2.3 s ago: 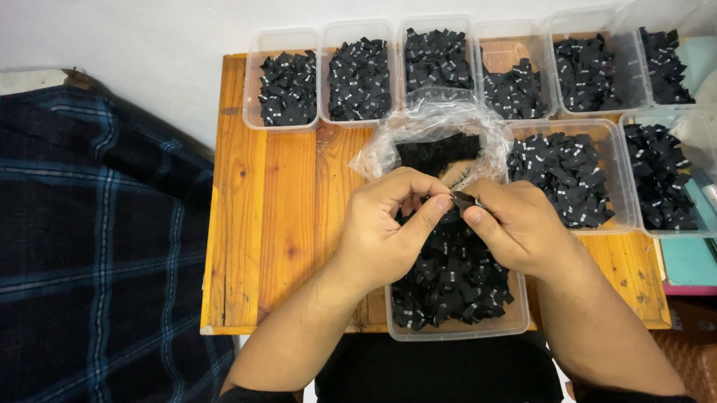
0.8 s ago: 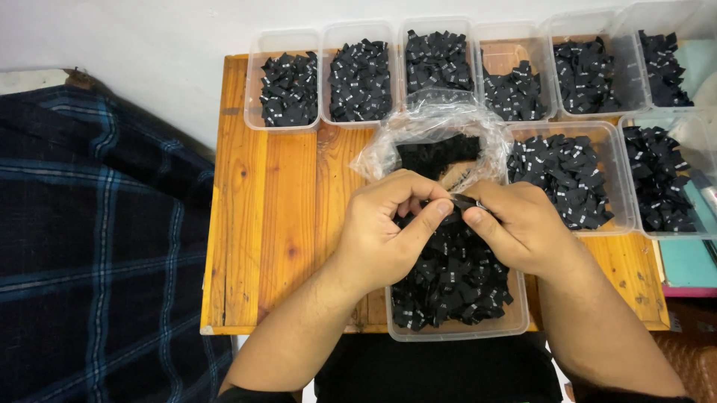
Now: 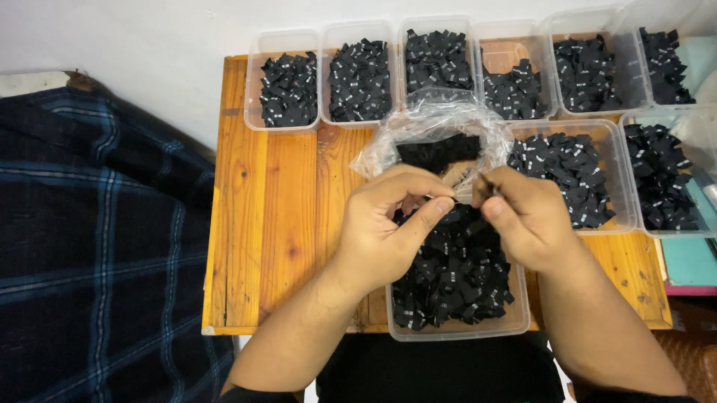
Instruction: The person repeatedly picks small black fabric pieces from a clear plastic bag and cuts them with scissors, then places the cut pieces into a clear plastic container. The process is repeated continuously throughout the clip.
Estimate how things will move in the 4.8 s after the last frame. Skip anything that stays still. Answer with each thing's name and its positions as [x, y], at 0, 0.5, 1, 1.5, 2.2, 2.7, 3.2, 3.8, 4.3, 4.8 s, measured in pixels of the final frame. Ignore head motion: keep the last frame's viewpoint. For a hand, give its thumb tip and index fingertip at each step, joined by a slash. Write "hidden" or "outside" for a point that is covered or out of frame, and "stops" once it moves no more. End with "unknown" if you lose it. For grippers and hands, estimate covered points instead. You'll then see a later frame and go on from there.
black thread snips: [491, 189] [509, 190] [530, 170] [540, 170] outside [715, 77] [593, 157] [520, 193] stops
small black fabric label: [454, 200] [463, 204] [472, 190] [475, 179] hidden hidden hidden hidden hidden hidden
left hand: [452, 198]/[454, 190] [458, 206]/[455, 174] [433, 182]/[447, 175] [421, 176]/[437, 179] [420, 184]/[429, 179] [446, 209]/[455, 205] [430, 214]/[438, 217] [412, 229]/[413, 228] [418, 215]/[413, 219] [423, 217]/[418, 221]
right hand: [487, 195]/[475, 203] [473, 200]/[467, 195] [489, 182]/[483, 182] [495, 178]/[489, 175] outside [698, 90]/[689, 102] [569, 144]/[550, 135] [496, 181]/[483, 176] stops

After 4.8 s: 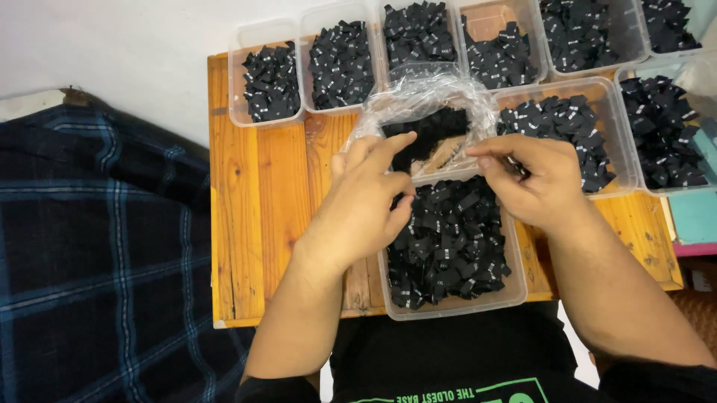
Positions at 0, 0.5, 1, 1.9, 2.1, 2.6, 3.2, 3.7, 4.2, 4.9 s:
black thread snips: [512, 167] [496, 162] [479, 145] [496, 130] [507, 121] [502, 126] [508, 125] [512, 124] [513, 121] [513, 118]
small black fabric label: hidden [439, 180] [426, 138] [438, 143] [442, 135] [438, 140] [441, 142] [443, 141] [447, 139] [448, 129]
left hand: [409, 199]/[405, 204] [430, 184]/[424, 198] [418, 141]/[423, 135] [433, 149]/[427, 139] [428, 146]/[422, 135] [432, 149]/[427, 150] [424, 148]/[427, 153] [424, 150]/[427, 156] [422, 145]/[427, 155] [413, 149]/[410, 173]
right hand: [485, 155]/[471, 151] [451, 185]/[450, 168] [431, 141]/[429, 132] [454, 136]/[453, 129] [464, 125]/[463, 120] [458, 132]/[458, 126] [467, 134]/[459, 130] [469, 135]/[463, 130] [469, 131]/[465, 127] [471, 122]/[469, 132]

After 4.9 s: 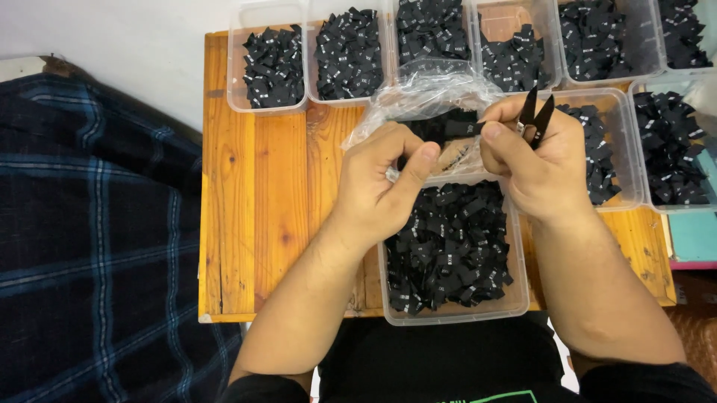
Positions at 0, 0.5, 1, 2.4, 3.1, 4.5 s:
black thread snips: [532, 122] [522, 120] [568, 55] [503, 180] [515, 162] [523, 160]
left hand: [431, 148]/[423, 173] [434, 147]/[426, 107] [444, 195]/[450, 183] [440, 170]/[443, 169] [441, 163]/[444, 167] [437, 167]/[442, 167]
right hand: [488, 123]/[484, 133] [478, 125]/[478, 133] [553, 61]/[549, 74] [462, 189]/[460, 179] [475, 166]/[475, 173] [482, 165]/[476, 171]

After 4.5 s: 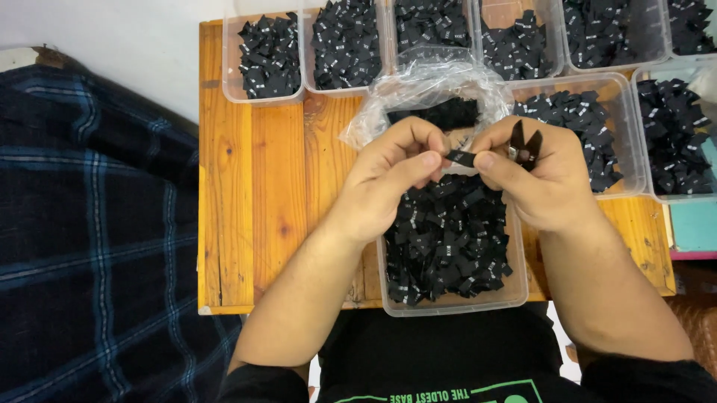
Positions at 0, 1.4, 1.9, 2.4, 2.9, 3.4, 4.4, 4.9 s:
black thread snips: [523, 149] [529, 136] [531, 134] [522, 139] [516, 147] [494, 151] [476, 165] [479, 165]
small black fabric label: [460, 158] [467, 153] [464, 155] [460, 148] [458, 156] [444, 148] [448, 157] [447, 158]
left hand: [435, 157]/[441, 157] [459, 173]/[452, 124] [461, 170]/[462, 169] [461, 164]/[457, 142] [451, 162]/[447, 160] [439, 160]/[438, 147] [442, 163]/[446, 162] [440, 163]/[443, 160]
right hand: [482, 155]/[475, 161] [479, 142]/[481, 145] [478, 143]/[477, 149] [472, 148]/[472, 147] [467, 159]/[469, 156] [492, 162]/[462, 140] [469, 181]/[458, 164] [468, 180]/[465, 165]

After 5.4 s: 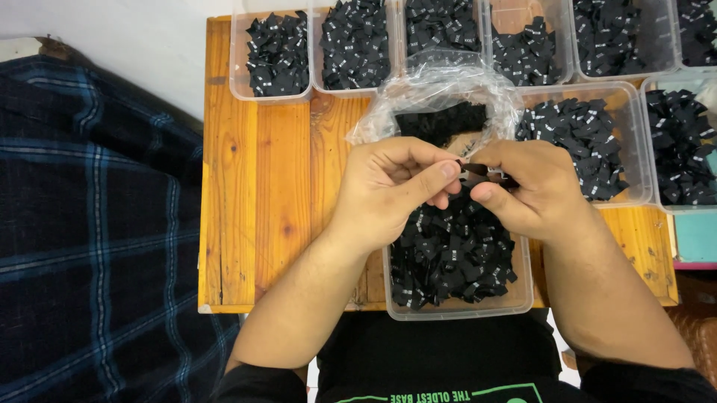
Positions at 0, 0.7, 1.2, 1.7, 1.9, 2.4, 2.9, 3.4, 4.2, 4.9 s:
right hand: [477, 190]/[472, 176] [478, 191]/[474, 181] [476, 191]/[475, 181] [478, 189]/[475, 182] [480, 189]/[478, 185] [484, 180]/[480, 172] [478, 173]/[474, 165] stops

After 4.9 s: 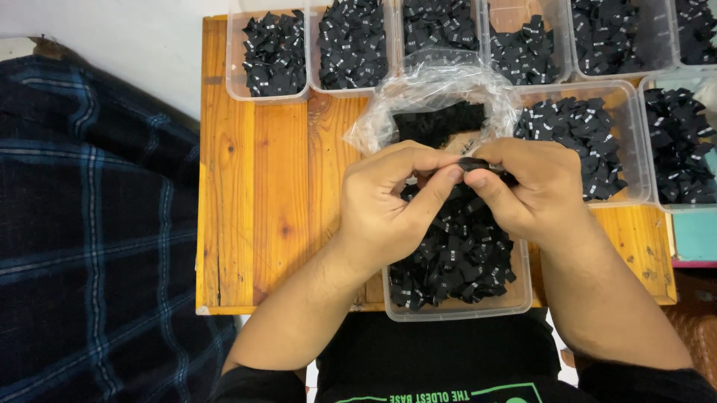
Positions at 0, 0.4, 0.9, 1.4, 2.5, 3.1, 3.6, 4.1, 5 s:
black thread snips: [486, 167] [476, 157] [481, 158] [500, 153] [510, 141] [532, 123] [525, 129] [536, 125] [511, 180]
small black fabric label: [460, 162] [452, 151] [447, 148] [442, 145] [464, 147] [474, 141] [469, 147] hidden hidden
left hand: [459, 168]/[461, 163] [449, 160]/[453, 163] [443, 152]/[448, 157] [439, 150]/[446, 146] [458, 162]/[450, 128] [445, 151]/[448, 142] [454, 156]/[454, 161] [349, 80]/[357, 87] outside
right hand: [475, 174]/[473, 169] [463, 160]/[453, 153] [456, 155]/[448, 162] [469, 139]/[453, 158] [475, 148]/[475, 144] [491, 128]/[494, 137] [482, 135]/[483, 142] [506, 128]/[502, 89] [496, 195]/[491, 183]

